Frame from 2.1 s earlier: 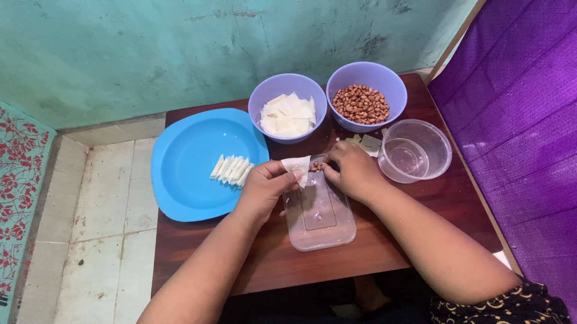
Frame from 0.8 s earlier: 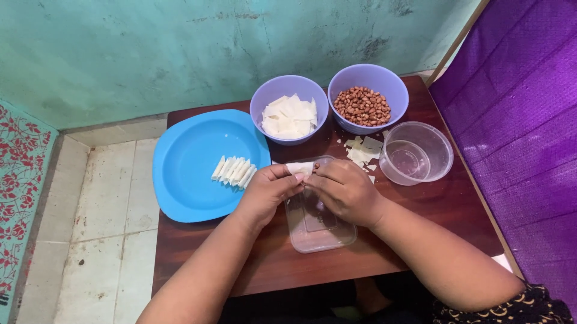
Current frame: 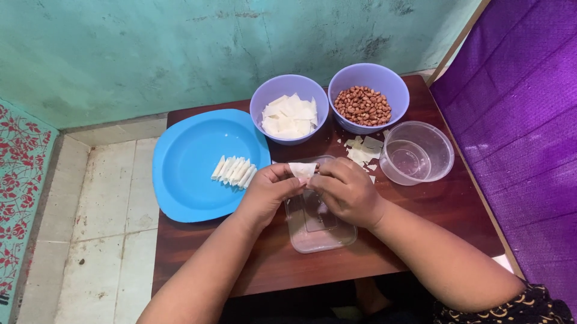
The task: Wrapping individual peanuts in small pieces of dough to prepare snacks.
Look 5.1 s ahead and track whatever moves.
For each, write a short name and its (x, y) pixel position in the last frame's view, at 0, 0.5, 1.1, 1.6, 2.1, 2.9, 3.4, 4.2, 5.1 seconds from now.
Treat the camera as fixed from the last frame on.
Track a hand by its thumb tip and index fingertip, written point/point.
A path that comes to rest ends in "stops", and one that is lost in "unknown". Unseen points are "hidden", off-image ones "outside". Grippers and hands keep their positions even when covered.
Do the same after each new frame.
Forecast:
left hand: (304, 180)/(304, 172) (304, 178)/(306, 173) (309, 184)/(311, 183) (307, 182)/(310, 175) (311, 188)/(310, 183) (304, 183)/(307, 173) (310, 185)/(309, 172) (300, 172)/(299, 169) (301, 177)/(299, 170)
right hand: (311, 182)/(311, 181) (311, 181)/(311, 177) (315, 173)/(317, 171) (313, 178)/(313, 173) (311, 175)/(321, 170) (312, 179)/(312, 175) (312, 176)/(314, 173) (306, 184)/(315, 160) (306, 181)/(308, 182)

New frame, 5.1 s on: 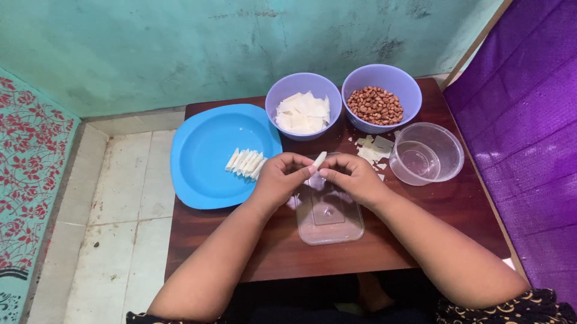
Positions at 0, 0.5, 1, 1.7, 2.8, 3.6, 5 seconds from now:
small white dough wrapper: (319, 161) (315, 166) (262, 147) hidden (228, 159) stops
left hand: (312, 170)/(311, 163) (311, 179)/(311, 168) (258, 158)/(258, 150) (236, 168)/(239, 166) (304, 163)/(308, 158) (299, 156)/(302, 152) (299, 171)/(306, 163)
right hand: (318, 174)/(320, 176) (319, 180)/(318, 179) (320, 181)/(317, 180) (315, 184)/(315, 181) (321, 155)/(321, 147) (307, 119)/(306, 110) (327, 172)/(321, 159)

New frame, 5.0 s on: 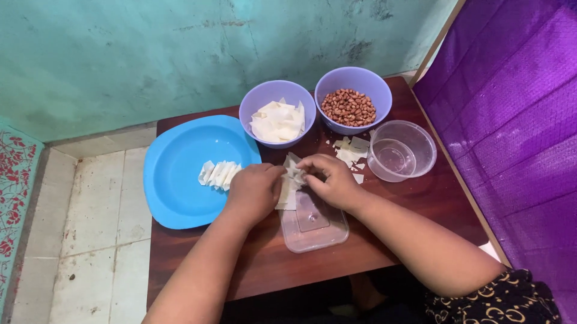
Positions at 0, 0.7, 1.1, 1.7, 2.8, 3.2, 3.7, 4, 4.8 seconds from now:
small white dough wrapper: hidden hidden hidden hidden (295, 160) (294, 168) (297, 178) (299, 177) (292, 172)
small stack of dough sheets: (291, 177) (295, 177) (291, 178) (288, 178) (281, 162) stops
left hand: (277, 180)/(284, 171) (279, 183)/(285, 169) (273, 178)/(274, 164) (287, 202)/(284, 183) (293, 178)/(290, 171) (295, 177)/(293, 173) (294, 177)/(291, 175) (294, 175)/(294, 172) (284, 167)/(290, 175)
right hand: (305, 178)/(299, 166) (308, 170)/(303, 156) (309, 175)/(303, 158) (295, 182)/(295, 167) (306, 165)/(304, 162) (299, 183)/(299, 176) (306, 182)/(303, 176) (303, 184)/(306, 184) (320, 176)/(318, 172)

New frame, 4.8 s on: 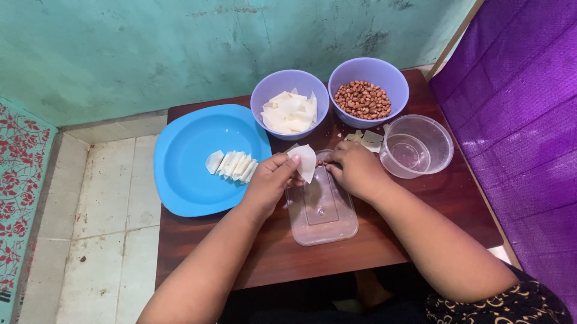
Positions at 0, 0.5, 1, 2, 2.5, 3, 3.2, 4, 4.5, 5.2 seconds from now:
left hand: (297, 157)/(302, 165) (300, 163)/(300, 171) (304, 165)/(303, 174) (308, 173)/(309, 175) (306, 172)/(305, 169) (305, 172)/(305, 165) (304, 175)/(305, 165) (304, 174)/(306, 166) (306, 175)/(308, 174) (305, 172)/(303, 177)
right hand: (332, 168)/(330, 163) (324, 160)/(325, 154) (315, 175)/(312, 169) (315, 176)/(314, 171) (314, 174)/(313, 170) (309, 174)/(309, 171) (308, 174)/(309, 171) (312, 175)/(313, 170) (311, 171)/(318, 158) (309, 172)/(308, 165)

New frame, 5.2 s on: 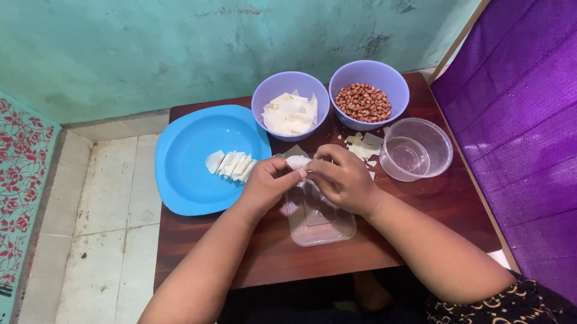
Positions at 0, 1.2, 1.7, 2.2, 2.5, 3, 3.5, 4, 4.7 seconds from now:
left hand: (304, 173)/(302, 177) (306, 176)/(308, 169) (304, 172)/(306, 165) (307, 179)/(310, 165) (304, 173)/(308, 169) (304, 171)/(304, 171) stops
right hand: (308, 173)/(307, 165) (314, 168)/(314, 165) (311, 171)/(310, 167) (310, 167)/(317, 156) (311, 168)/(316, 148) (311, 170)/(313, 150) (342, 145)/(346, 131) (379, 145)/(384, 134) (315, 184)/(311, 170)

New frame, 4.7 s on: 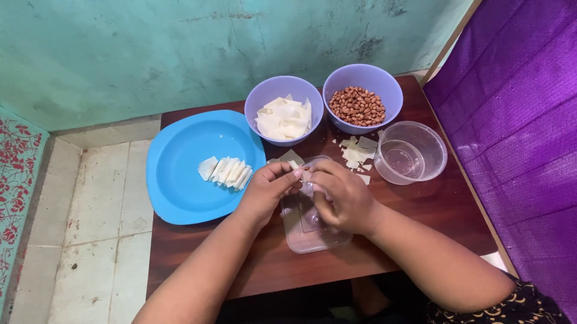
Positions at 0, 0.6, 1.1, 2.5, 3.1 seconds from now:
small white dough wrapper: (300, 171) (302, 178) (306, 183) hidden hidden
left hand: (300, 172)/(299, 173) (301, 181)/(302, 174) (300, 191)/(303, 183) (213, 170)/(215, 167) (208, 171)/(213, 170)
right hand: (311, 189)/(308, 175) (305, 182)/(308, 176) (309, 179)/(315, 182) (299, 190)/(297, 183) (299, 192)/(296, 185)

